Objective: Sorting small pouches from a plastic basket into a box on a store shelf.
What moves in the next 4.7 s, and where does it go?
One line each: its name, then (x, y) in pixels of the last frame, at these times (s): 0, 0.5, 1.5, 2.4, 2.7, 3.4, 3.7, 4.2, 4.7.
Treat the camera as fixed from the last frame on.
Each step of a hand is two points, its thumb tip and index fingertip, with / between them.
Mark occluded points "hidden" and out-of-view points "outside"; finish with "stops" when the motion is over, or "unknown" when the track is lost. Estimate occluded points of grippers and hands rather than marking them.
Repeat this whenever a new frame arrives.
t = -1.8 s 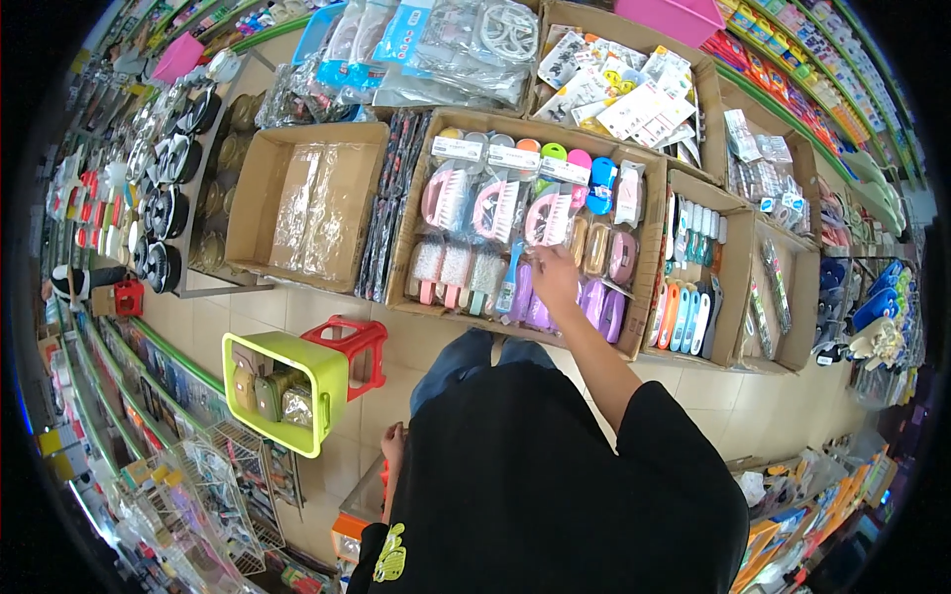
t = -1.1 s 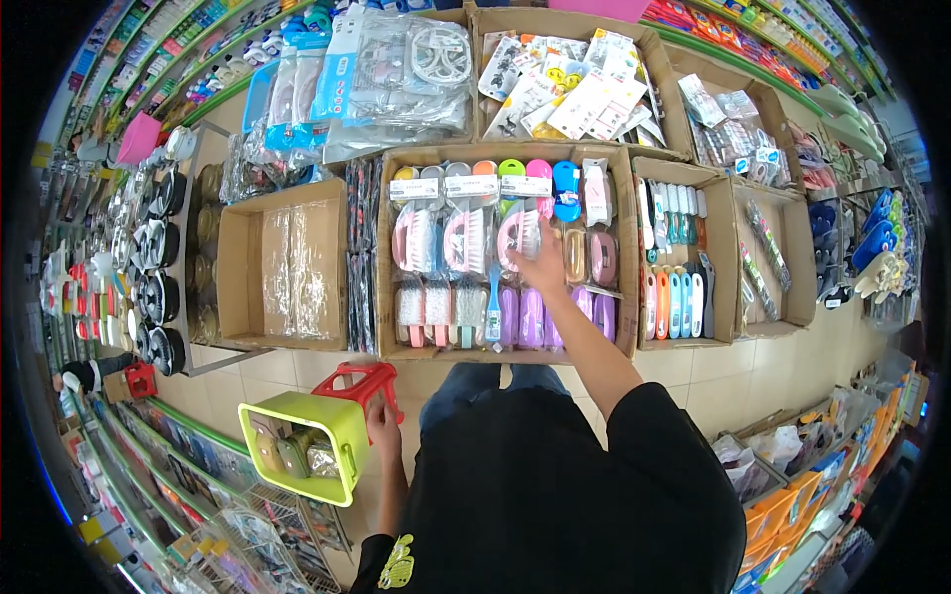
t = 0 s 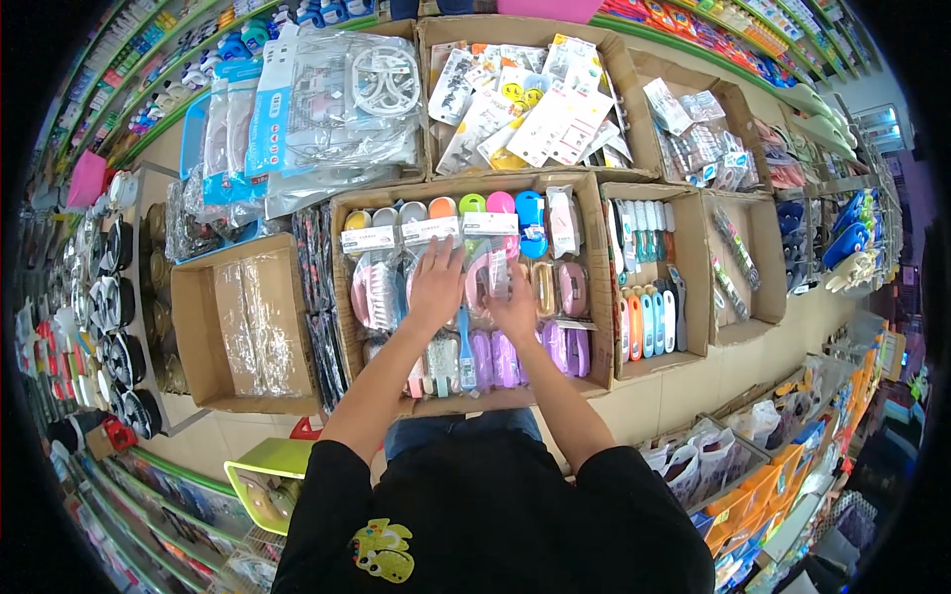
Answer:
plastic-wrapped olive pouch: (316, 504) (316, 504) (316, 504) (316, 504) (316, 504) (316, 504) (316, 504) (316, 504) (335, 492)
left hand: (463, 278)/(462, 248) (462, 267)/(459, 232) (442, 240)/(441, 224) (452, 254)/(453, 232) (454, 254)/(455, 232) (369, 435)/(363, 428) (410, 500)/(411, 498) (409, 525)/(415, 522) (341, 490)/(347, 494)
right hand: (490, 297)/(514, 260) (492, 301)/(511, 261) (491, 301)/(512, 263) (484, 301)/(508, 261) (485, 300)/(507, 261) (512, 323)/(528, 292) (499, 352)/(495, 329) (418, 397)/(413, 390) (393, 446)/(392, 438)

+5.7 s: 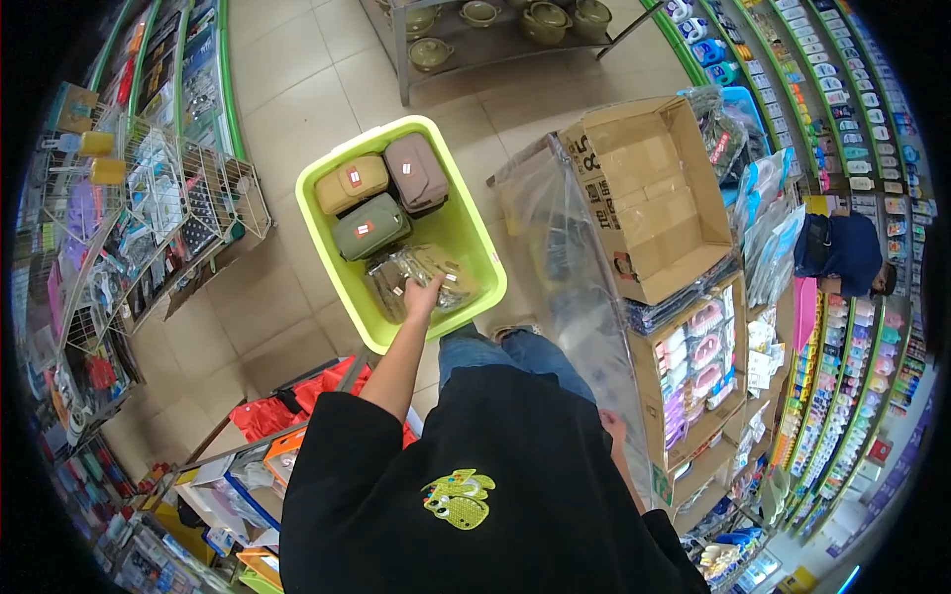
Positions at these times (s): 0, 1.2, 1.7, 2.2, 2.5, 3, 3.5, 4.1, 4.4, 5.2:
plastic-wrapped olive pouch: (438, 276) (440, 257) (440, 257) (440, 257) (440, 257) (440, 257) (440, 257) (440, 257) hidden hidden
green zip pouch: (370, 227) (411, 275) (408, 293) stops
stack of olive-khaki pouches: hidden (377, 226) (377, 226) (380, 225) (375, 225) (371, 234) (441, 277) (623, 218) (683, 187) (694, 188)
left hand: (439, 277)/(419, 278) (412, 278)/(398, 258) (399, 264)/(395, 259) (364, 225)/(378, 228) (361, 224)/(373, 226) (362, 238)/(372, 233) (406, 286)/(418, 270) (610, 224)/(580, 183) (680, 190)/(663, 149) (690, 193)/(695, 160)
right hand: (599, 414)/(600, 412) (594, 412)/(594, 411) (597, 413)/(597, 410) (606, 429)/(609, 423) (607, 431)/(611, 427) (605, 407)/(606, 402) (542, 307)/(551, 279) (629, 235)/(620, 219) (639, 229)/(659, 228) (632, 231)/(650, 233)

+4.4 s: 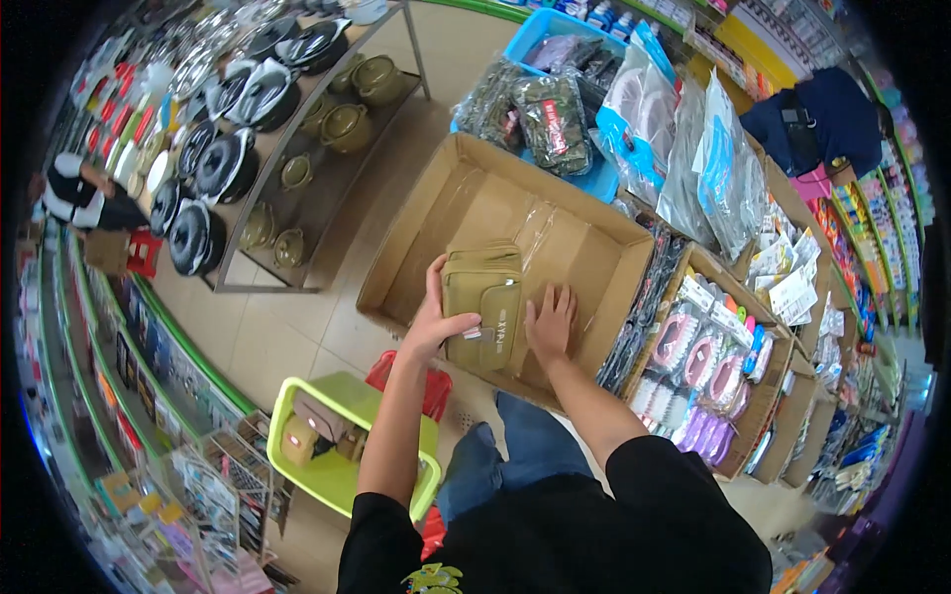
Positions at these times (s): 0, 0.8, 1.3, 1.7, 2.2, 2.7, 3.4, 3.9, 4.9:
stack of olive-khaki pouches: (483, 304) (550, 212) (547, 213) stops
left hand: (476, 319)/(447, 258) (537, 242)/(526, 180) (533, 242)/(527, 184) (528, 241)/(520, 184) (547, 258)/(504, 215) (545, 255)/(496, 211) (548, 252)/(507, 203) (529, 276)/(483, 238) (305, 452)/(326, 455)
right hand: (529, 308)/(551, 285) (524, 316)/(547, 296) (524, 317)/(548, 295) (524, 317)/(547, 295) (524, 316)/(548, 293) (525, 317)/(548, 294) (530, 313)/(552, 290) (528, 312)/(549, 291) (545, 291)/(563, 273)

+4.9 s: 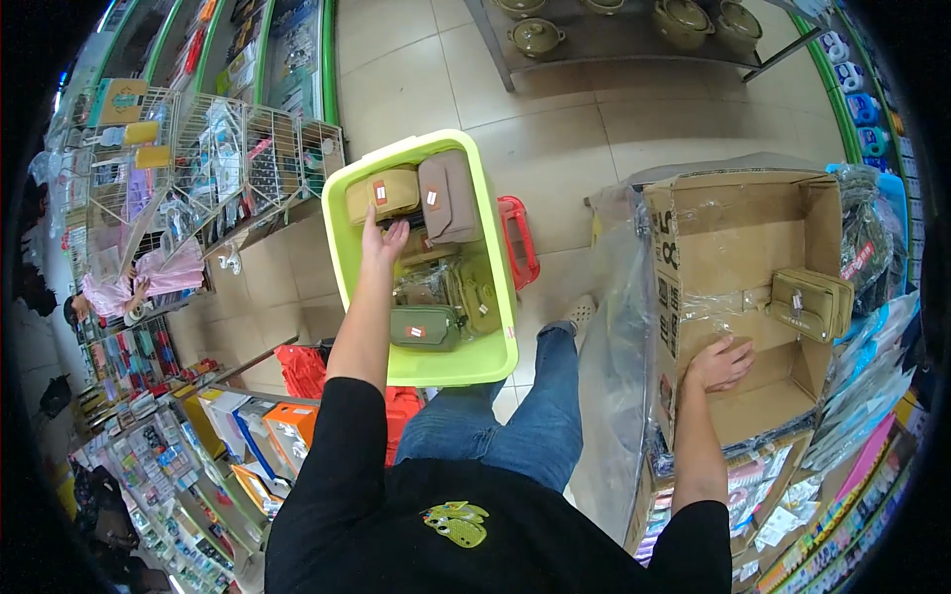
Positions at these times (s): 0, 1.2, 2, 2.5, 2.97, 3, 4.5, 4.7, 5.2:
stack of olive-khaki pouches: (810, 303) (810, 303) (799, 300) (710, 294) (714, 311) stops
tan zip pouch: (382, 195) (375, 355) (415, 378) (417, 378) (429, 367) (431, 366) (805, 291) (800, 282) (816, 295)
left hand: (372, 204)/(382, 226) (351, 354)/(365, 338) (381, 388)/(401, 363) (385, 391)/(407, 367) (399, 387)/(399, 361) (403, 388)/(402, 359) (487, 373)/(487, 359) (490, 379)/(488, 365) (467, 380)/(466, 366)
right hand: (731, 337)/(753, 342) (726, 339)/(749, 339) (788, 306)/(835, 268) (734, 303)/(723, 290) (714, 324)/(730, 316) (714, 326)/(733, 316) (818, 293)/(832, 286) (819, 289)/(828, 284) (821, 319)/(835, 319)

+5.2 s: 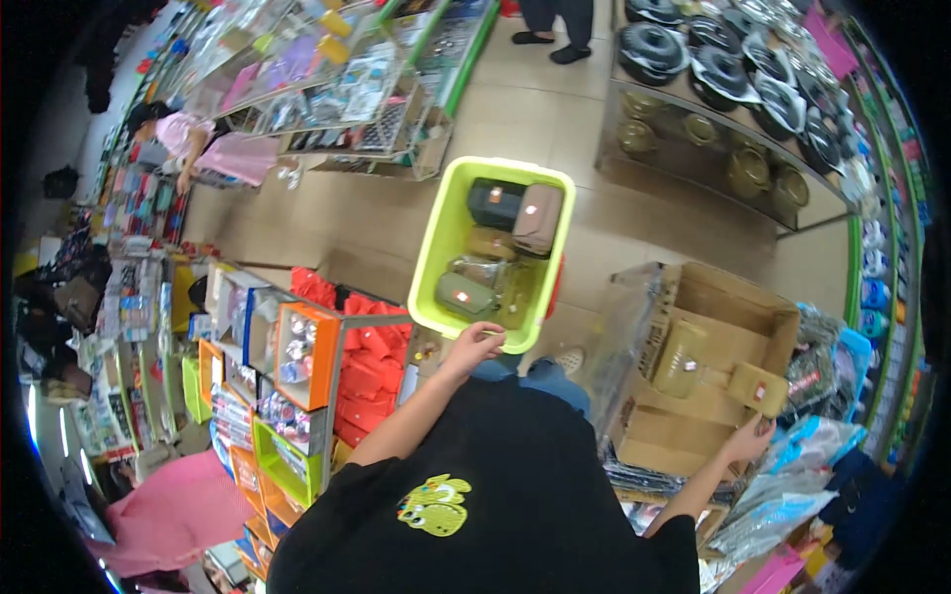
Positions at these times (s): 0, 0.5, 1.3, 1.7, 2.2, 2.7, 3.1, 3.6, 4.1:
tan zip pouch: (492, 242) (492, 242) (504, 253) (504, 256) (486, 229) (531, 310) (662, 367) (737, 387) (741, 373)
left hand: (503, 335)/(502, 329) (487, 277)/(482, 269) (490, 258)/(481, 249) (483, 258)/(482, 247) (470, 248)/(467, 231) (506, 325)/(506, 302) (525, 349)/(529, 325) (504, 347)/(505, 332) (500, 347)/(500, 333)
right hand: (761, 414)/(772, 421) (650, 420)/(662, 420) (641, 423)/(654, 427) (641, 418)/(646, 422) (638, 414)/(653, 416) (558, 349)/(566, 332) (658, 394)/(671, 375) (724, 395)/(736, 403) (732, 381)/(741, 399)

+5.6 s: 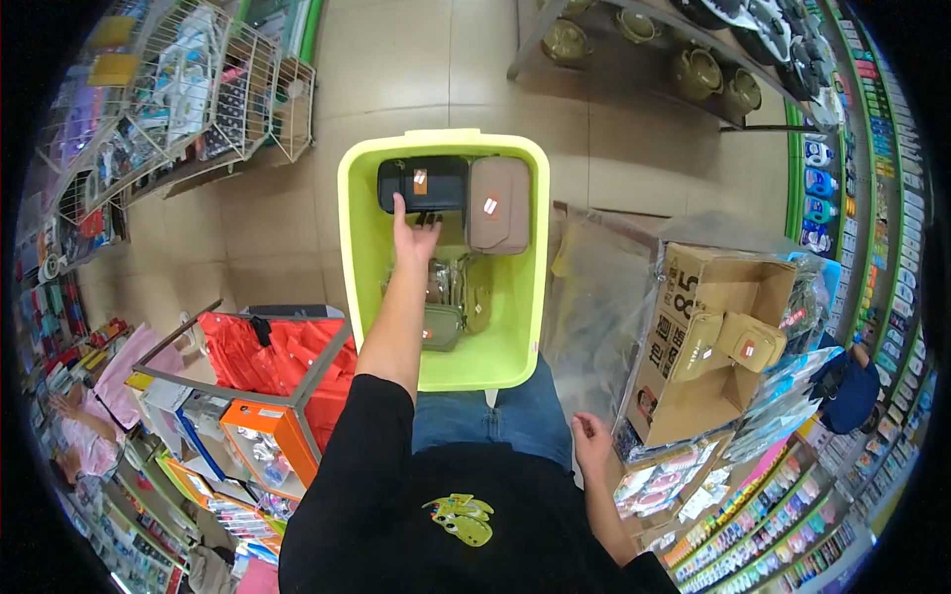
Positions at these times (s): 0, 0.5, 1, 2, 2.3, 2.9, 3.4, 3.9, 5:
stack of black zip pouches: (422, 184) (422, 191) (412, 195) (407, 277) (456, 392) (681, 423) (790, 323) (786, 290) (789, 288)
left hand: (399, 196)/(413, 208) (400, 193)/(409, 197) (386, 199)/(399, 193) (383, 260)/(400, 250) (409, 372)/(428, 337) (634, 443)/(665, 330) (774, 324)/(805, 290) (764, 278)/(789, 265) (760, 306)/(793, 280)
right hand: (578, 419)/(580, 415) (574, 421)/(577, 415) (568, 426)/(571, 418) (568, 412)/(575, 400) (555, 406)/(568, 368) (620, 448)/(684, 368) (731, 334)/(765, 323) (773, 305)/(763, 299) (780, 295)/(781, 291)

